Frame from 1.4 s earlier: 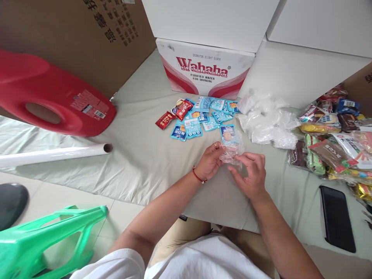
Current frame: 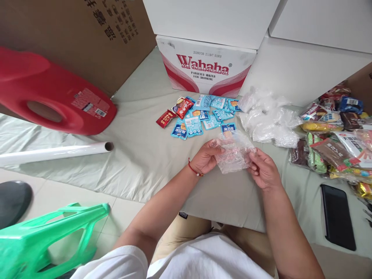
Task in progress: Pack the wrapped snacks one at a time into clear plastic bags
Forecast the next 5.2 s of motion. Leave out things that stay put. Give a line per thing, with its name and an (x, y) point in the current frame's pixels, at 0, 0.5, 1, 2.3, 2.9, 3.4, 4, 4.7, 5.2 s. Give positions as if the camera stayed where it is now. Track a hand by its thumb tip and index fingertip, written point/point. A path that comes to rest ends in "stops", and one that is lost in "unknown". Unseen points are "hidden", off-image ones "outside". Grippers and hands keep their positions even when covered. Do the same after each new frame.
clear plastic bag: (234, 152) (232, 151) (230, 146) (215, 178) (226, 188) (246, 195) (244, 197) (238, 192) (226, 189)
left hand: (227, 151)/(228, 143) (222, 144)/(211, 138) (243, 165)/(241, 160) (179, 169)/(177, 172) (186, 195)/(181, 193) (228, 182)/(224, 178) (214, 170)/(218, 173) (212, 163)/(209, 171) (212, 164)/(209, 171)
right hand: (253, 151)/(249, 152) (247, 151)/(249, 156) (249, 153)/(247, 150) (259, 183)/(259, 175) (243, 175)/(242, 172) (262, 177)/(262, 179) (269, 185)/(268, 186) (273, 195)/(271, 193) (249, 202)/(246, 192)

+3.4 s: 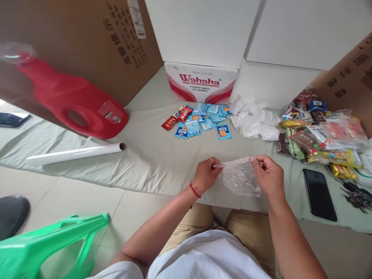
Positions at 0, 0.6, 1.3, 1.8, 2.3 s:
clear plastic bag: (239, 176) (237, 176) (233, 173) (223, 173) (231, 180)
left hand: (224, 167)/(221, 165) (212, 154)/(215, 160) (210, 151)/(209, 159) (211, 154)/(208, 161) (198, 158)/(195, 159)
right hand: (251, 159)/(251, 163) (256, 164)/(257, 167) (261, 173)/(261, 174) (243, 183)/(239, 173) (246, 164)/(248, 166)

